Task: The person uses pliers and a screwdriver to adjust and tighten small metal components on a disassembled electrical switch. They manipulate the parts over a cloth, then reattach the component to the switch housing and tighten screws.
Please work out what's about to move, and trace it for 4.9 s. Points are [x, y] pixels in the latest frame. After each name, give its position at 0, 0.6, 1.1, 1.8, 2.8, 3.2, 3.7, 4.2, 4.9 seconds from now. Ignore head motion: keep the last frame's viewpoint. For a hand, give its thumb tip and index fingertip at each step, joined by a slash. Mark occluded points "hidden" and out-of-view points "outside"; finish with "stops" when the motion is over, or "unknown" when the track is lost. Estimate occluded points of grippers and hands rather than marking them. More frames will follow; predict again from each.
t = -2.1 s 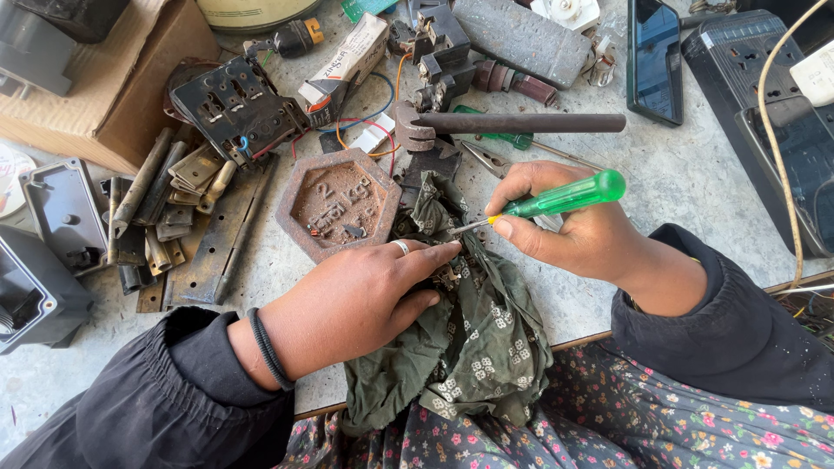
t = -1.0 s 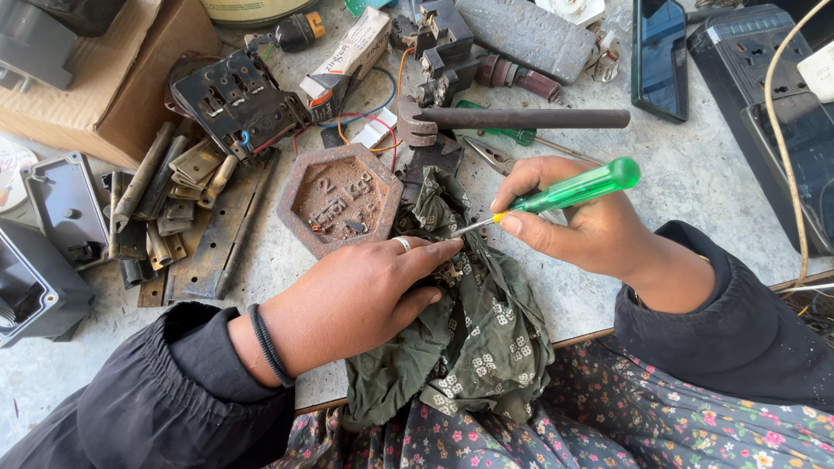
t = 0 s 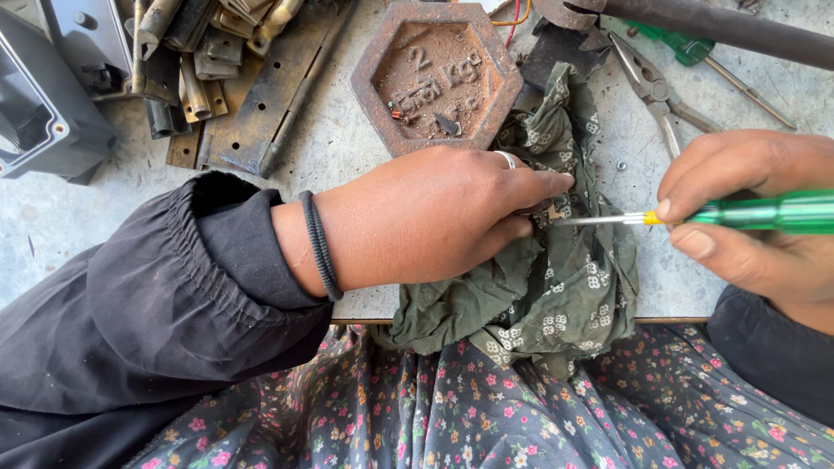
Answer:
green screwdriver with yellow collar: [717, 215] [712, 212] [706, 216] [714, 221] [690, 219] [678, 219] [646, 262] [652, 277] [681, 234]
rusty claw hammer: [684, 18] [684, 18] [684, 18] [684, 18] [684, 18] [684, 18] [684, 18] [684, 18] outside
small metal switch contact assembly: [549, 212] [543, 217] [534, 219] [536, 196] [516, 186] hidden hidden hidden hidden
left hand: [518, 231]/[565, 179] [510, 218]/[564, 186] [498, 218]/[546, 203] [487, 202]/[545, 170] [481, 184]/[492, 171] [496, 179]/[543, 156] [542, 246]/[557, 208] [543, 254]/[576, 230] [555, 235]/[592, 210]
right hand: [681, 226]/[675, 203] [663, 225]/[664, 199] [651, 231]/[653, 199] [630, 237]/[645, 195] [598, 230]/[613, 189] [583, 227]/[601, 189] [558, 272]/[563, 196] [732, 94]/[787, 39] outside

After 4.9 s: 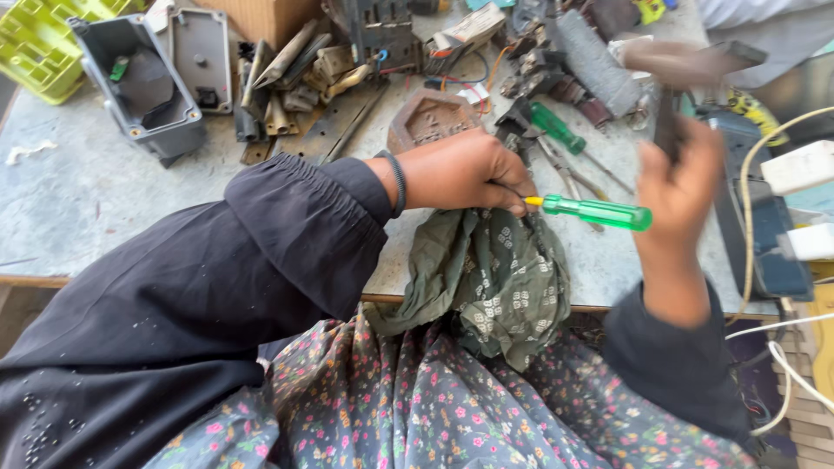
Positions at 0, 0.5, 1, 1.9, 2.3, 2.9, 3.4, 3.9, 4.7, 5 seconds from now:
green screwdriver with yellow collar: [580, 208] [583, 206] [575, 213] [563, 114] [555, 125] [559, 148] [556, 152] [564, 144] [559, 166] [555, 163]
rusty claw hammer: [670, 111] [710, 287] [749, 307] [624, 217] [591, 190] stops
left hand: [517, 216]/[535, 203] [523, 213]/[539, 202] [517, 215]/[532, 202] [532, 165]/[556, 122] [531, 167]/[545, 136] [537, 180]/[548, 140] [533, 178]/[549, 137] [540, 175]/[553, 136] [528, 188]/[548, 149] [523, 186]/[539, 150]
right hand: [639, 148]/[666, 127] [679, 311]/[755, 272] [694, 310]/[777, 282] [610, 230]/[627, 199] [580, 201]/[584, 182] [496, 195]/[510, 181] [480, 220]/[487, 186] [492, 199]/[495, 174] [489, 208]/[499, 182] [486, 213]/[495, 191]

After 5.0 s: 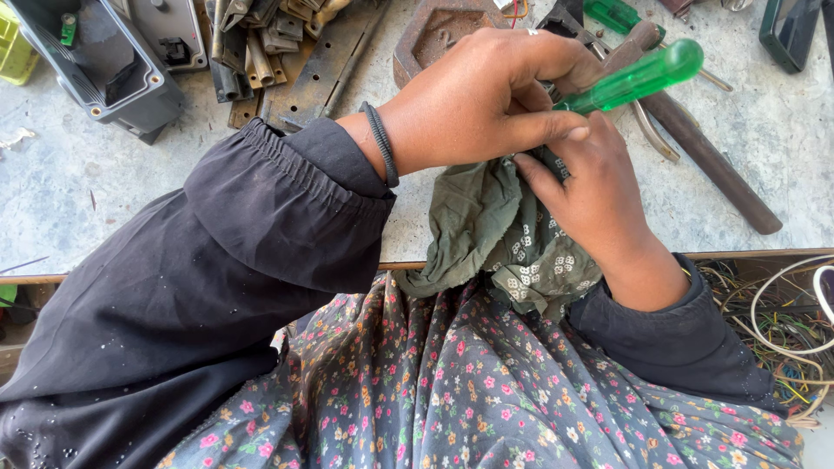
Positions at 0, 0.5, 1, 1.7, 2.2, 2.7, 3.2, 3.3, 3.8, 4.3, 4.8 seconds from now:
green screwdriver with yellow collar: [615, 90] [572, 88] [572, 98] [573, 103] [577, 109] [568, 83] [571, 41] [562, 31] [571, 28] [554, 105] [562, 115]
rusty claw hammer: [683, 130] [683, 130] [683, 130] [683, 130] [660, 115] [715, 129] [606, 186] [601, 185] [596, 140] stops
left hand: [569, 126]/[592, 73] [554, 138]/[578, 52] [554, 140]/[575, 65] [556, 145]/[547, 116] [556, 148]/[550, 112] [554, 129]/[543, 100] [562, 99]/[551, 63] [561, 87]/[542, 57] [546, 88]/[548, 40] [541, 140]/[547, 92] [546, 150]/[558, 105]
right hand: [521, 160]/[532, 132] [516, 167]/[529, 139] [515, 168]/[529, 135] [548, 156]/[570, 129] [648, 126]/[665, 116] [686, 165]/[715, 107] [587, 195]/[586, 149] [584, 193]/[582, 153] [516, 150]/[524, 132] [521, 180]/[524, 146] [519, 179]/[524, 139]

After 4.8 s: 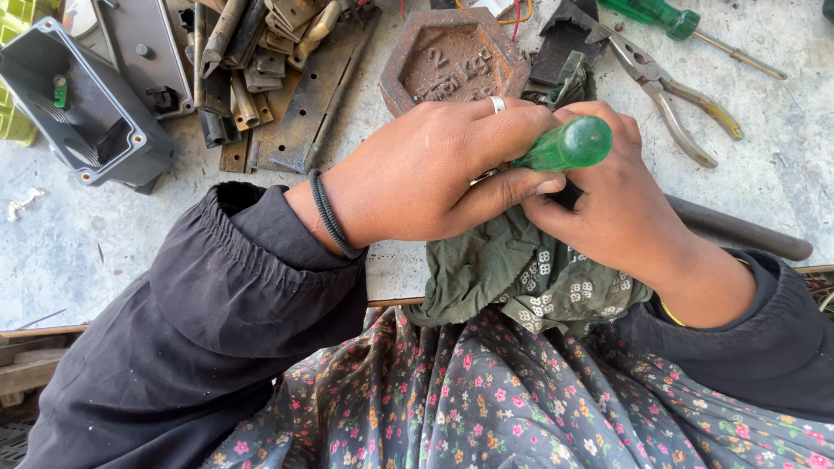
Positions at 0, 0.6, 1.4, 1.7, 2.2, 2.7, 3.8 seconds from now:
green screwdriver with yellow collar: [558, 150] [569, 148] [569, 133] [576, 122] [559, 103] [510, 64] [471, 23]
rusty claw hammer: [658, 208] [658, 208] [708, 150] outside outside [669, 143] [592, 80]
small metal switch contact assembly: [499, 182] [499, 182] [499, 182] [499, 182] [499, 182] [499, 182] [498, 157]
green patterned cloth: [528, 271] [527, 266] [539, 243] stops
left hand: [540, 193]/[553, 137] [551, 187]/[555, 138] [558, 184]/[566, 124] [560, 176]/[559, 121] [551, 161]/[544, 125] [534, 119]/[529, 109] [501, 71]/[501, 60]
right hand: [528, 199]/[531, 154] [534, 212]/[541, 163] [713, 161]/[694, 121] outside outside [650, 155]/[640, 90] [562, 164]/[540, 151]

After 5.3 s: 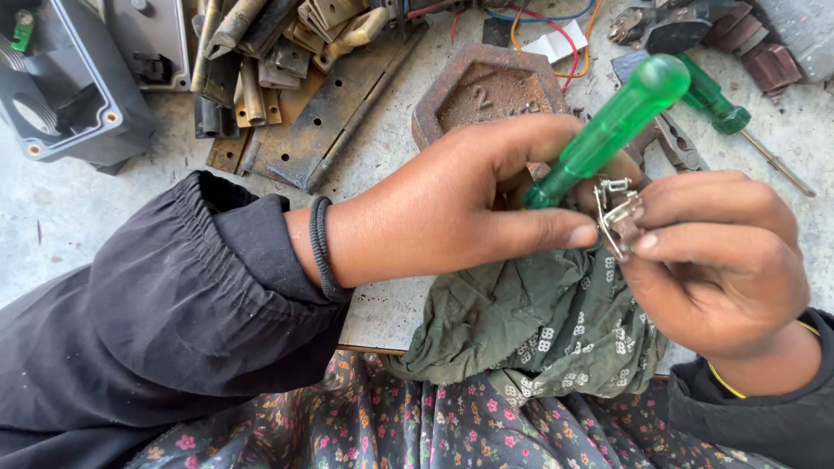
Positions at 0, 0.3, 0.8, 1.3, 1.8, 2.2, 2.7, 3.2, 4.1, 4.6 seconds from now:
green screwdriver with yellow collar: [593, 146] [588, 130] [574, 160] [568, 180] [581, 173] [584, 197] [582, 215] [590, 181] [561, 151] [581, 229]
small metal switch contact assembly: [618, 216] [618, 203] [606, 231] [625, 238] [642, 205] [642, 209] [647, 206] [634, 200] [717, 72] outside
left hand: [591, 247]/[619, 170] [584, 230]/[605, 163] [552, 221]/[579, 195] [567, 229]/[597, 207] [595, 233]/[626, 187] [592, 234]/[631, 194] [589, 239]/[648, 205] [597, 245]/[652, 179] [588, 201]/[633, 106] [594, 265]/[636, 212]
right hand: [612, 236]/[655, 235] [614, 230]/[658, 225] [606, 232]/[659, 196] [585, 262]/[655, 235] [604, 234]/[651, 224] [598, 248]/[648, 223] [612, 216]/[666, 187] [617, 213]/[653, 184] [797, 35]/[779, 47] outside

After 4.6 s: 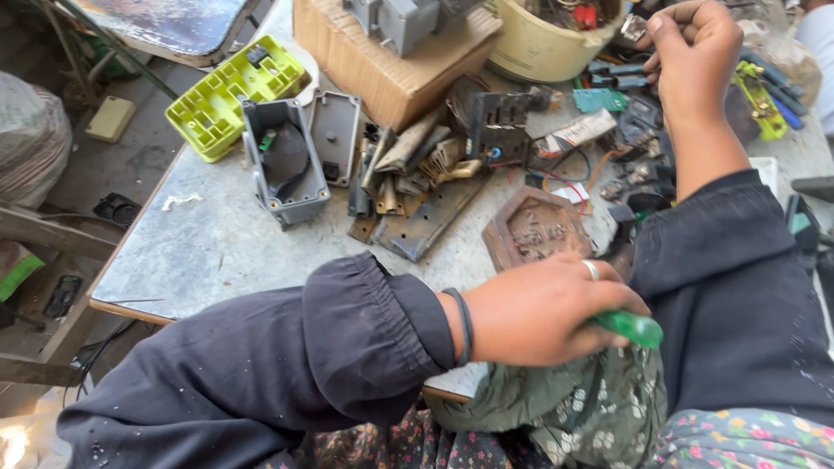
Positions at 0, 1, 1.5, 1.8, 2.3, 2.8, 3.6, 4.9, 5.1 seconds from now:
green screwdriver with yellow collar: [615, 324] [599, 334] [563, 331] [563, 331] [543, 338] [580, 321] [664, 264] hidden hidden
black electrical switch block: [499, 128] [499, 128] [499, 128] [500, 142] [501, 165] [515, 151] [527, 135] [565, 202] [578, 241]
left hand: [620, 352]/[644, 320] [584, 348]/[595, 316] [567, 240]/[578, 214] unknown
right hand: [656, 17]/[657, 17] [656, 336]/[632, 307] [618, 385]/[603, 345] [605, 396]/[597, 351] [569, 392]/[570, 343] [614, 342]/[620, 315] [677, 246]/[691, 242] [639, 306]/[680, 244] [638, 308]/[676, 245]

